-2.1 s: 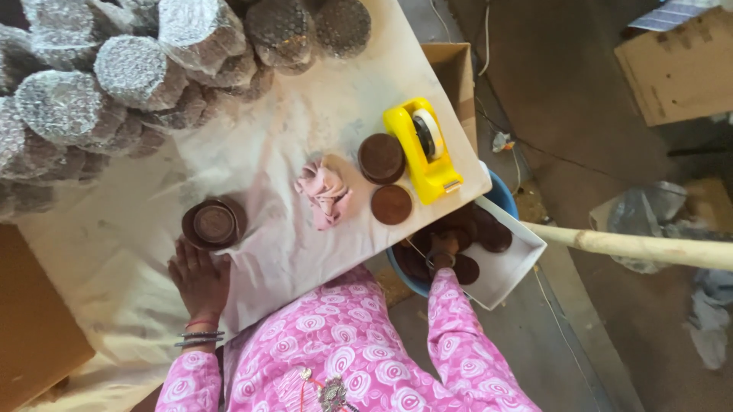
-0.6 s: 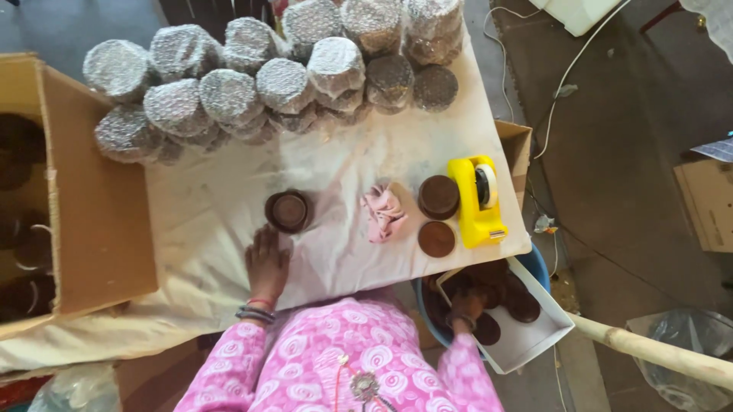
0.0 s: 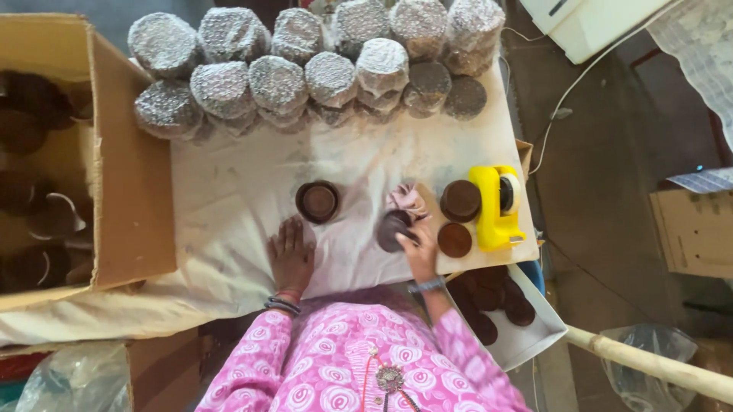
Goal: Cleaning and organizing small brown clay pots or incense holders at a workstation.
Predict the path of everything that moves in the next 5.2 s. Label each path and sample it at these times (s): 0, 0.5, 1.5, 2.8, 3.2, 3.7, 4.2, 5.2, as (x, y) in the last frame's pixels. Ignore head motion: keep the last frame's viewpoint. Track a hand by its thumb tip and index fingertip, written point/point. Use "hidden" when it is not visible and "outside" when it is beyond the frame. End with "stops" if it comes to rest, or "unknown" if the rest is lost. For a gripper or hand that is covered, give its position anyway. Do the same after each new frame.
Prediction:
pink cloth: (408, 201) (408, 201) (416, 216) (298, 229) (273, 230) (309, 206) (312, 207) (287, 229)
round brown clay lid: (395, 227) (396, 214) (384, 207) (319, 223) (313, 211) (325, 217) (321, 223) (313, 221)
pair of brown clay lids: (393, 236) (393, 219) (371, 207) stops
left hand: (313, 243)/(298, 219) (313, 260)/(302, 232) (364, 234)/(360, 215) (309, 199)/(334, 190) (300, 193)/(329, 185) (316, 194)/(342, 190) (312, 192)/(342, 185) (308, 193)/(324, 185)
right hand: (400, 236)/(407, 232) (401, 220)/(408, 221) (426, 229)/(422, 211) (327, 246)/(321, 233) (308, 246)/(300, 231) (336, 214)/(335, 195) (337, 224)/(333, 205) (310, 241)/(305, 222)

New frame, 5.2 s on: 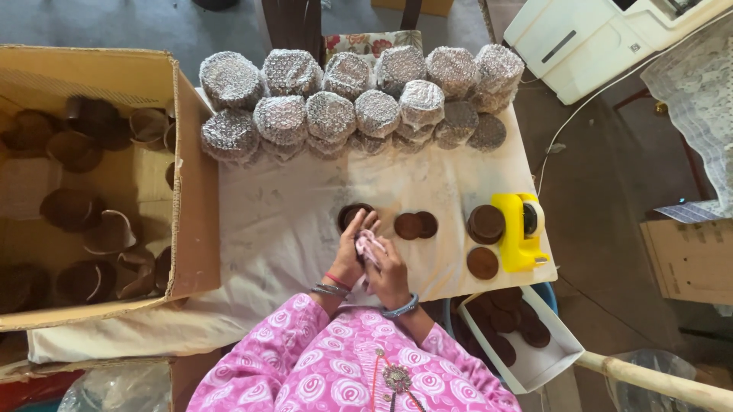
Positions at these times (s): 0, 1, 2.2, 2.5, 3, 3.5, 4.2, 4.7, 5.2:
pink cloth: (366, 245) (388, 234) (438, 242) stops
larger brown clay pot: (354, 217) (354, 217) (354, 217) (354, 217) (354, 217) (354, 217) (362, 231) stops
small brown clay cup: (355, 215) (355, 215) (353, 226) (357, 228) (366, 234) (409, 236) (385, 234) (363, 231) (361, 226)
round brown clay lid: (363, 240) (375, 240) (336, 272) (335, 277) (335, 256) (358, 233) hidden hidden hidden
left hand: (357, 215)/(367, 208) (366, 218)/(377, 228) (323, 267)/(325, 265) (322, 274)/(323, 273) (324, 252)/(324, 251) (352, 229)/(350, 225) (371, 251)/(360, 213) (368, 249)/(343, 214) (364, 246)/(348, 218)
right hand: (368, 258)/(364, 240) (391, 227)/(391, 229) (355, 247)/(351, 212) (358, 240)/(354, 212) (370, 251)/(357, 218) (388, 244)/(413, 226) (373, 252)/(388, 216) (364, 248)/(371, 214) (385, 241)/(388, 227)

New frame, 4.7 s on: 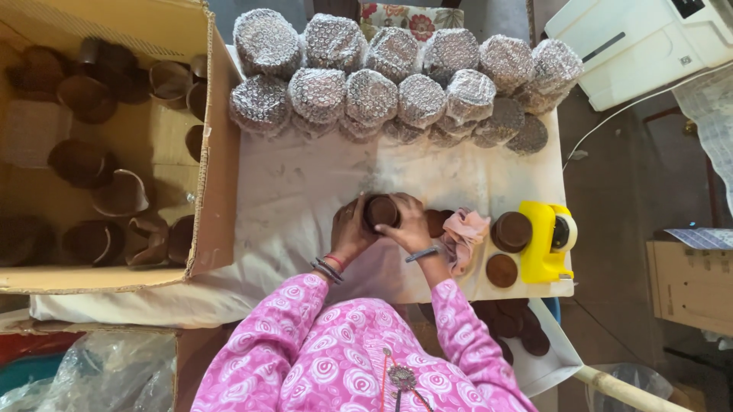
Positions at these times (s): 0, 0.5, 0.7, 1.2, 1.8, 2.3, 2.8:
pair of brown clay lids: (439, 222) (439, 222) (443, 219) (453, 223) (448, 227) stops
left hand: (382, 230)/(361, 190) (379, 226)/(367, 196) (367, 220)/(362, 192) (357, 257)/(353, 223) (356, 258)/(355, 228) (357, 257)/(354, 228) (341, 279)/(345, 262)
right hand: (378, 228)/(390, 194) (398, 224)/(402, 209) (410, 227)/(411, 212) (429, 230)/(436, 213) (375, 224)/(375, 186) (389, 221)/(408, 186) (406, 234)/(415, 214)

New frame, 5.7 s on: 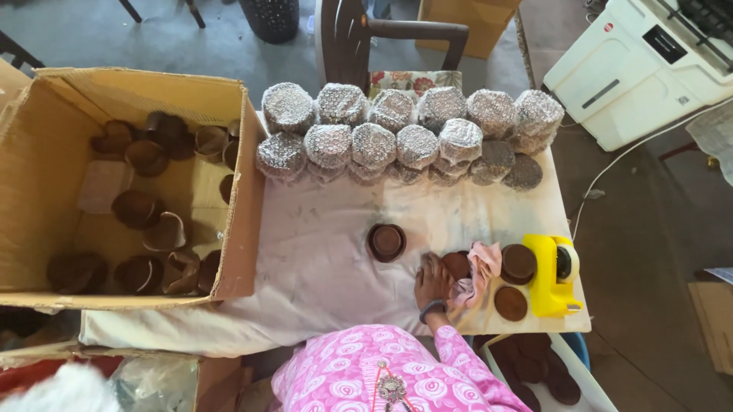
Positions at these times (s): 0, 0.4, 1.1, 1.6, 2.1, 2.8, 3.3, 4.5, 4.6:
bubble wrap sheet: (63, 391) (325, 264) (388, 284) (384, 271) (367, 288) (375, 286) (385, 263) (387, 267) (386, 270)
left hand: (378, 333)/(375, 318) (359, 240)/(367, 231) (350, 271)/(348, 260) (386, 292)/(376, 264) (360, 278)/(384, 261) (352, 275)/(360, 277) (348, 244)/(352, 248) (347, 262)/(345, 247) (359, 265)/(359, 246)
right hand: (419, 269)/(423, 254) (418, 272)/(429, 258) (424, 265)/(413, 257) (415, 273)/(405, 265) (429, 263)/(414, 257) (409, 272)/(407, 260) (423, 250)/(425, 241) (424, 266)/(432, 256) (425, 267)/(434, 255)

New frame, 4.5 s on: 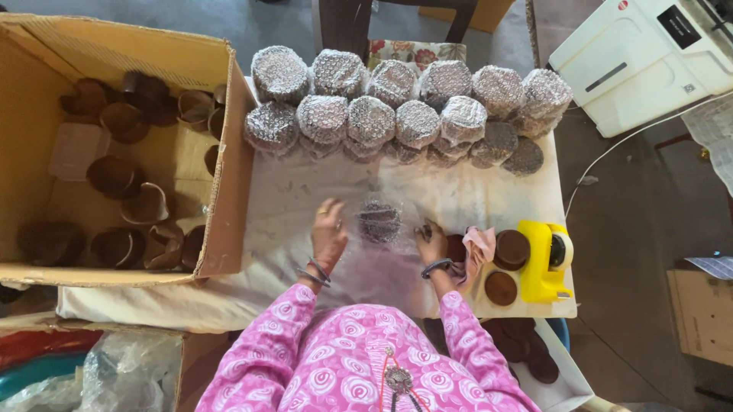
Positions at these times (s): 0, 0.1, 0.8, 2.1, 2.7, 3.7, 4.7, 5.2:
larger brown clay pot: (379, 222) (379, 222) (386, 228) (385, 220) (382, 225) (384, 242) (388, 228) (389, 223)
left hand: (342, 220)/(340, 204) (354, 223)/(354, 204) (368, 252)/(362, 204) (382, 249)/(375, 195) (368, 257)/(370, 213) (374, 231)/(359, 236) (366, 238)/(364, 243) (380, 245)/(380, 224)
right hand: (417, 229)/(425, 219) (418, 229)/(428, 219) (386, 248)/(403, 210) (380, 237)/(401, 199) (387, 263)/(395, 210) (400, 233)/(398, 246) (401, 266)/(408, 253) (397, 244)/(397, 224)

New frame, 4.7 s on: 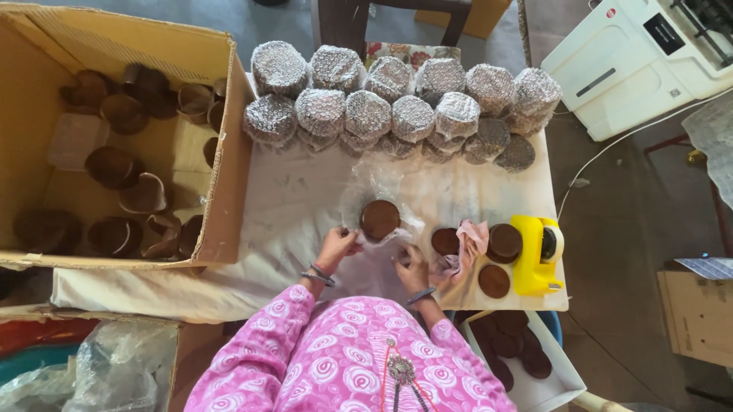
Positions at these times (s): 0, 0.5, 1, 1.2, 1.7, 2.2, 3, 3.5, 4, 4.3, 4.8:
bubble wrap sheet: (381, 220) (380, 211) (382, 209) (382, 210) (380, 205) (381, 208) (381, 205) (382, 196) (377, 194) (374, 207) (373, 206)
left hand: (358, 229)/(357, 235) (373, 235)/(372, 215) (377, 222)/(376, 220) (379, 224)/(376, 216) (370, 227)/(376, 222) (371, 225)/(375, 222) (374, 226)/(379, 214) (374, 224)/(378, 208) (375, 226)/(380, 213) (374, 227)/(377, 215) (373, 226)/(372, 213)
right hand: (393, 257)/(400, 244) (390, 235)/(389, 216) (389, 228)/(391, 212) (389, 230)/(388, 217) (415, 221)/(433, 207) (394, 217)/(398, 212) (402, 214)/(401, 209) (398, 192)/(399, 187) (391, 195)/(391, 192) (397, 218)/(390, 207) (388, 220)/(390, 207)

